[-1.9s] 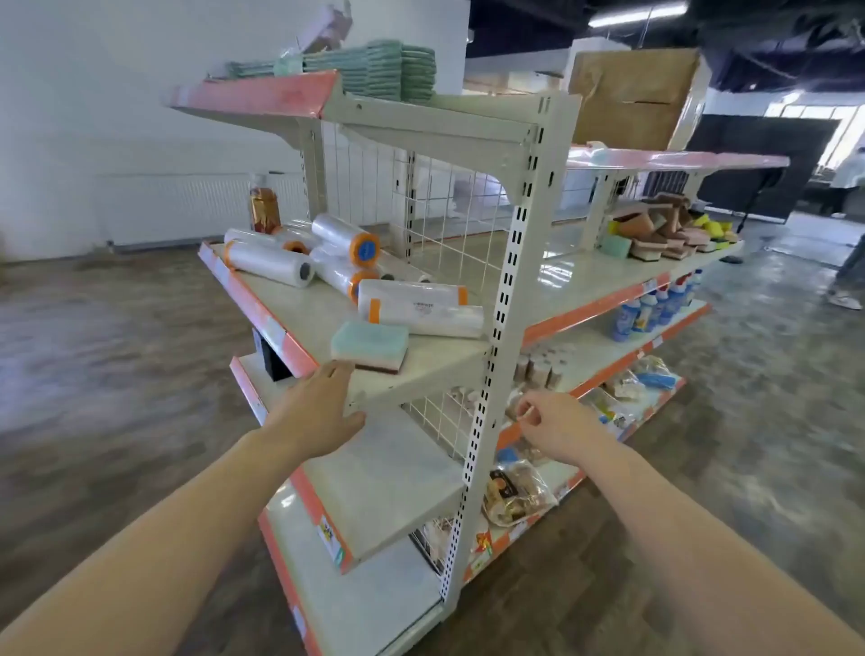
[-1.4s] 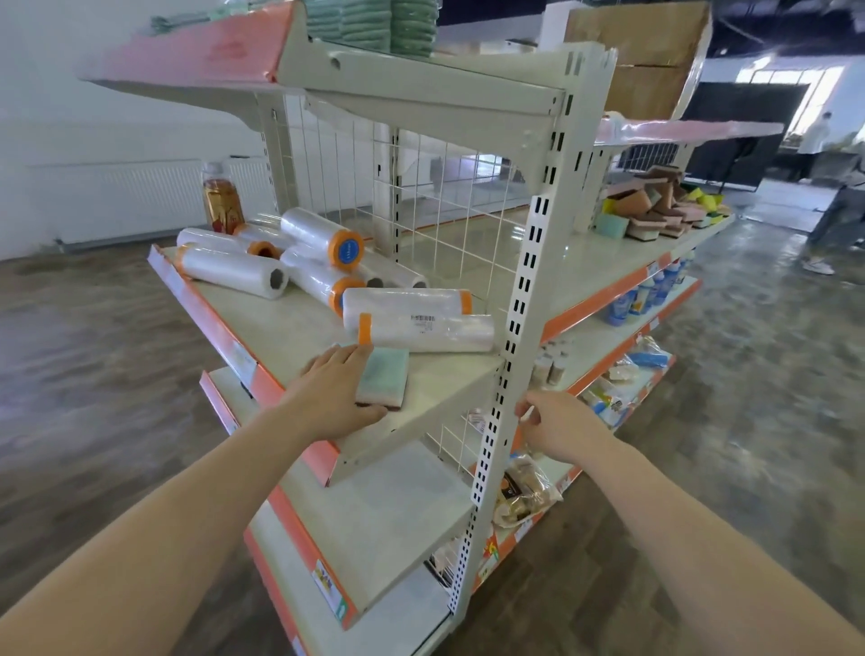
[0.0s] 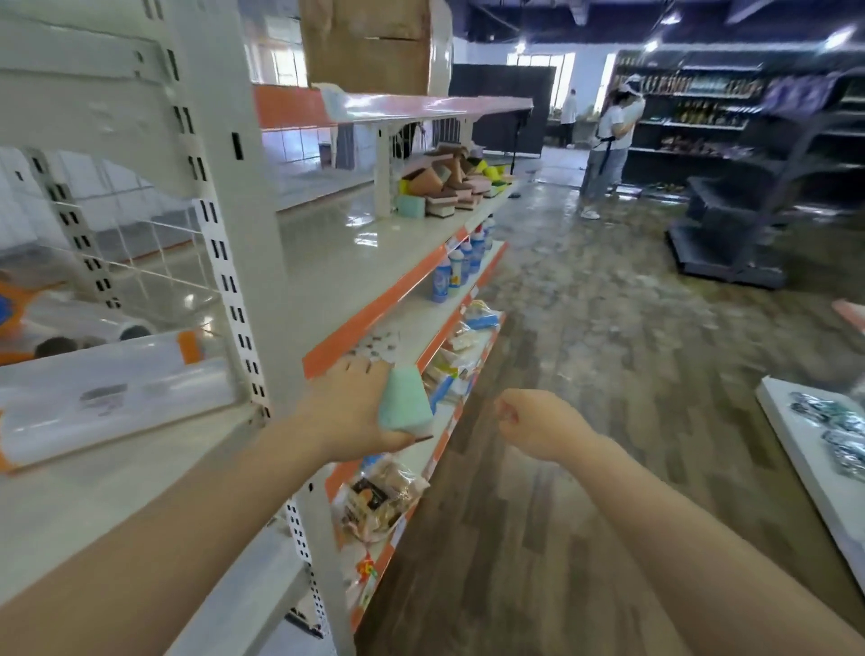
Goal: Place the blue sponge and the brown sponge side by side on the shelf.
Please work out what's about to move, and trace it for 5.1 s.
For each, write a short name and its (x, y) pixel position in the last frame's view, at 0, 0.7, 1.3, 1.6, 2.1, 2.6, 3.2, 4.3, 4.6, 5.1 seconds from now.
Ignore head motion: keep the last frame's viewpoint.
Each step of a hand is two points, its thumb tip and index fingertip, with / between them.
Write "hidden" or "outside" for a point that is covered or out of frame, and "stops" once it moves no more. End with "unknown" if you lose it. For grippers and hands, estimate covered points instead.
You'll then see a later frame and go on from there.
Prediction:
light blue sponge: (397, 402) (504, 339) (495, 257) (493, 247) (491, 225) (477, 216) (448, 201) (436, 205) (439, 205) (446, 205)
left hand: (422, 434)/(393, 368) (520, 357)/(490, 318) (507, 269)/(484, 244) (507, 256)/(482, 238) (504, 232)/(476, 222) (489, 222)/(462, 214) (459, 208)/(436, 200) (444, 210)/(421, 206) (447, 210)/(422, 205) (453, 209)/(429, 204)
right hand: (503, 419)/(495, 415) (599, 352)/(584, 343) (577, 276)/(569, 275) (565, 266)/(557, 263) (547, 233)/(540, 231) (520, 220)/(513, 213) (483, 202)/(476, 196) (449, 204)/(440, 190) (450, 204)/(442, 193) (457, 201)/(448, 192)

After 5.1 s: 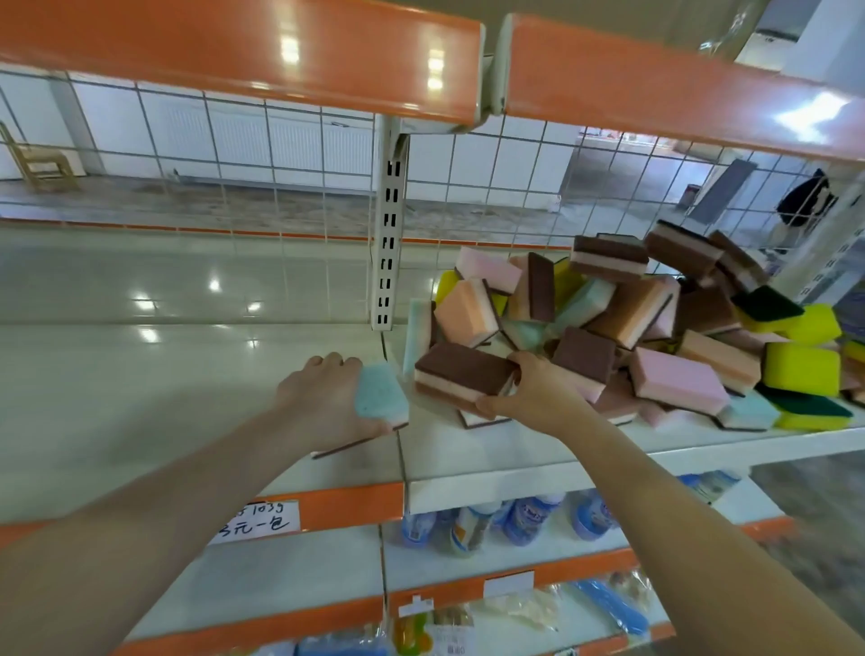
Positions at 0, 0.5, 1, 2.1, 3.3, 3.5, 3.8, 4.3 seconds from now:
light blue sponge: (374, 398) (319, 464) outside hidden outside outside outside outside
brown sponge: (465, 376) (450, 402) (336, 421) outside outside outside outside outside
left hand: (398, 417)/(364, 363) (370, 443)/(329, 386) (231, 482)/(186, 421) outside outside outside outside outside
right hand: (475, 398)/(506, 354) (462, 424)/(491, 392) (348, 463)/(379, 395) outside outside outside outside outside

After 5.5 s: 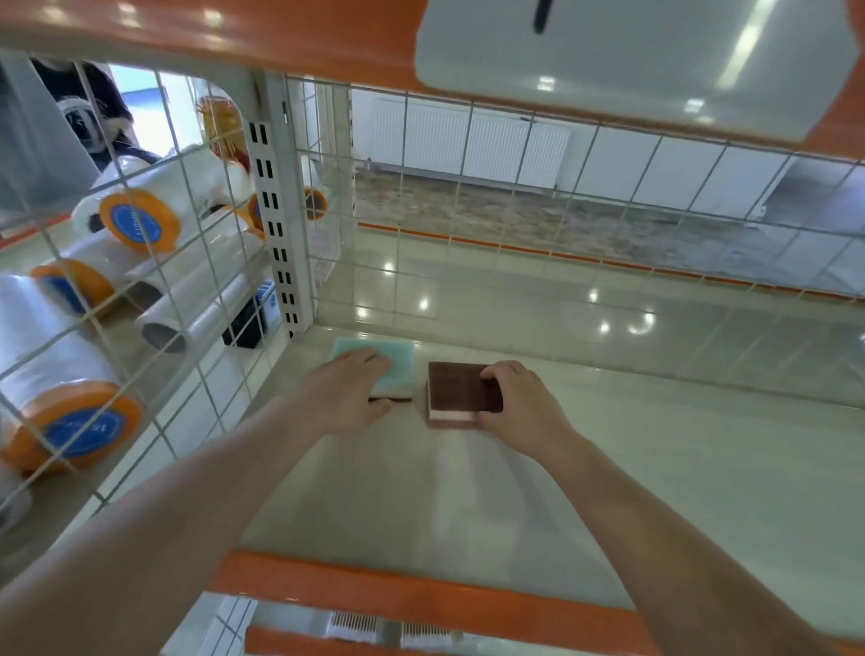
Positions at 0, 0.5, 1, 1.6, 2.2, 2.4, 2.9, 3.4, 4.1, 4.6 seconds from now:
brown sponge: (464, 392) (465, 391) (464, 392) (450, 380) (452, 398) (470, 394) (468, 392) (461, 371) stops
left hand: (393, 396)/(389, 350) (405, 391)/(403, 342) (425, 412)/(434, 350) (430, 395)/(423, 346) (435, 391)/(410, 351) (414, 391)/(390, 346) (399, 394)/(392, 348) (405, 406)/(400, 353) (405, 400)/(410, 350) (460, 444)/(469, 405)
right hand: (476, 408)/(480, 365) (474, 417)/(482, 373) (470, 414)/(484, 374) (472, 416)/(481, 346) (488, 429)/(478, 362) (494, 423)/(495, 360) (492, 404)/(484, 376) (466, 397)/(465, 359) (486, 402)/(478, 360) (530, 453)/(523, 406)

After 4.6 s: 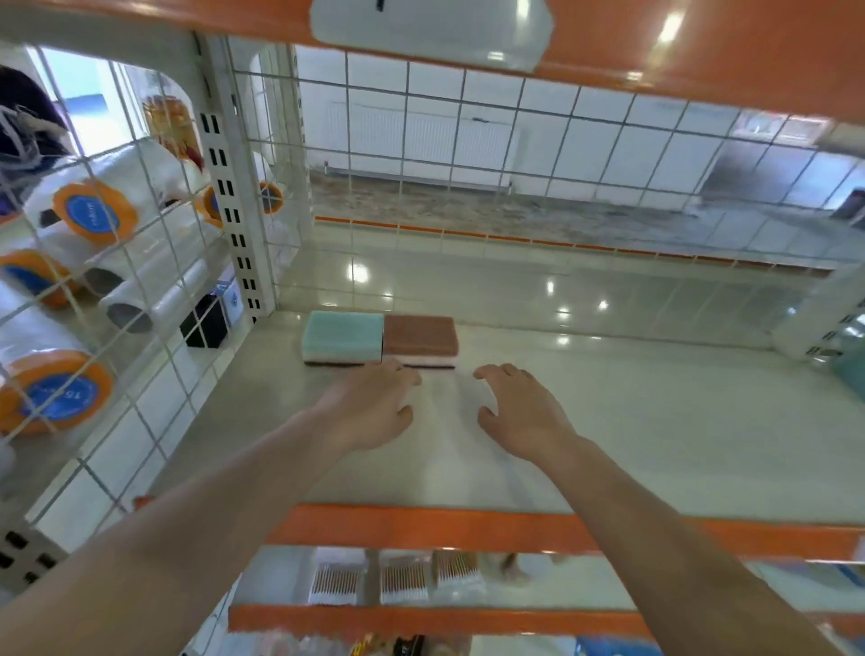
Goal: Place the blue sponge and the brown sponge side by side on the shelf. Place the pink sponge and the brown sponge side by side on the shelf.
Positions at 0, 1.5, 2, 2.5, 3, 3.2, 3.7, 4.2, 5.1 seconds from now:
left hand: (416, 395)/(424, 363) outside outside outside outside outside outside outside outside
right hand: (479, 399)/(472, 360) outside outside outside outside outside outside outside outside

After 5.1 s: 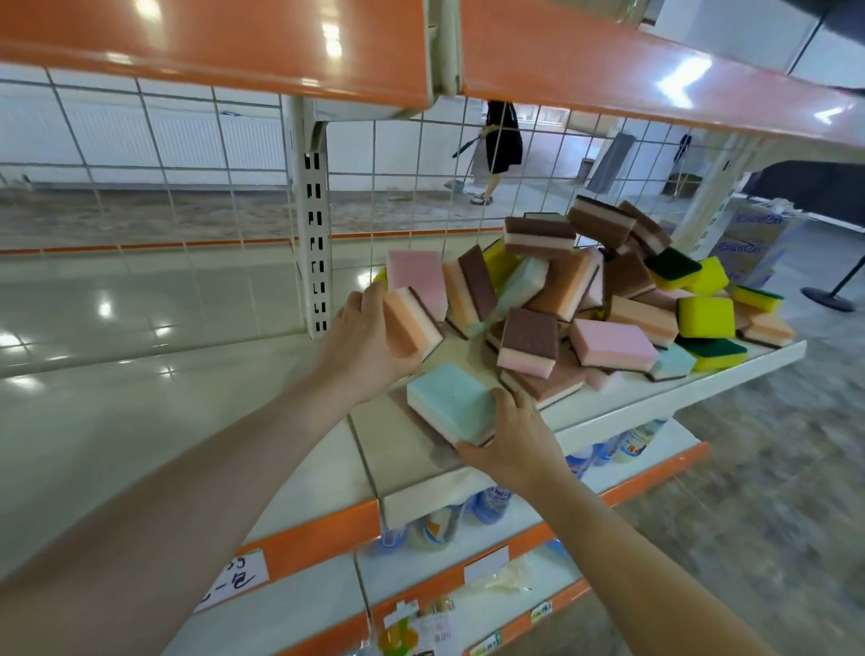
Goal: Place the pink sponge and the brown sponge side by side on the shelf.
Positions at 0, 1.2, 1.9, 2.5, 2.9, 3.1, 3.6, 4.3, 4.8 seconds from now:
peach-pink sponge: (408, 325) (345, 396) (189, 489) outside outside outside outside outside outside
light blue sponge: (453, 404) (408, 473) (309, 573) outside outside outside outside outside outside
left hand: (423, 351)/(381, 277) (356, 436)/(323, 350) (199, 564)/(146, 444) outside outside outside outside outside outside
right hand: (452, 438)/(489, 387) (409, 513)/(458, 460) (325, 616)/(378, 519) outside/(104, 561) outside outside outside outside outside

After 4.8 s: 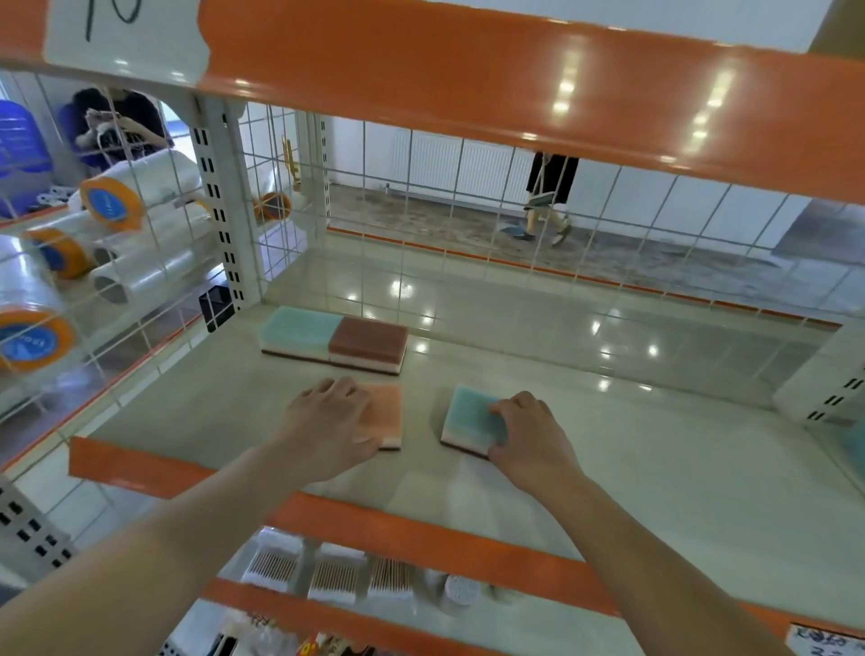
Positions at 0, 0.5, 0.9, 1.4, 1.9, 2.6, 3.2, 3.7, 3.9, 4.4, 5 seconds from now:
peach-pink sponge: (373, 414) (410, 402) (405, 400) (417, 392) (447, 375) (433, 357) stops
light blue sponge: (478, 422) (496, 416) (515, 399) (515, 399) (515, 399) (515, 399) (515, 399) (515, 399) (515, 399) (515, 412) (526, 419)
left hand: (386, 428)/(374, 391) (406, 430)/(413, 393) (361, 358)/(368, 326) (366, 358)/(374, 323) (363, 368)/(374, 326) (351, 367)/(361, 327) (346, 370)/(360, 332) (352, 368)/(361, 333) (358, 365)/(367, 329) (396, 399)/(406, 370) (417, 427)/(423, 395)
right hand: (494, 435)/(489, 398) (503, 425)/(504, 388) (424, 415)/(422, 384) (431, 405)/(427, 375) (458, 386)/(460, 366) (436, 375)/(442, 350) (436, 373)/(441, 346) (433, 381)/(435, 344) (439, 379)/(441, 343) (481, 402)/(492, 359) (522, 446)/(546, 402)

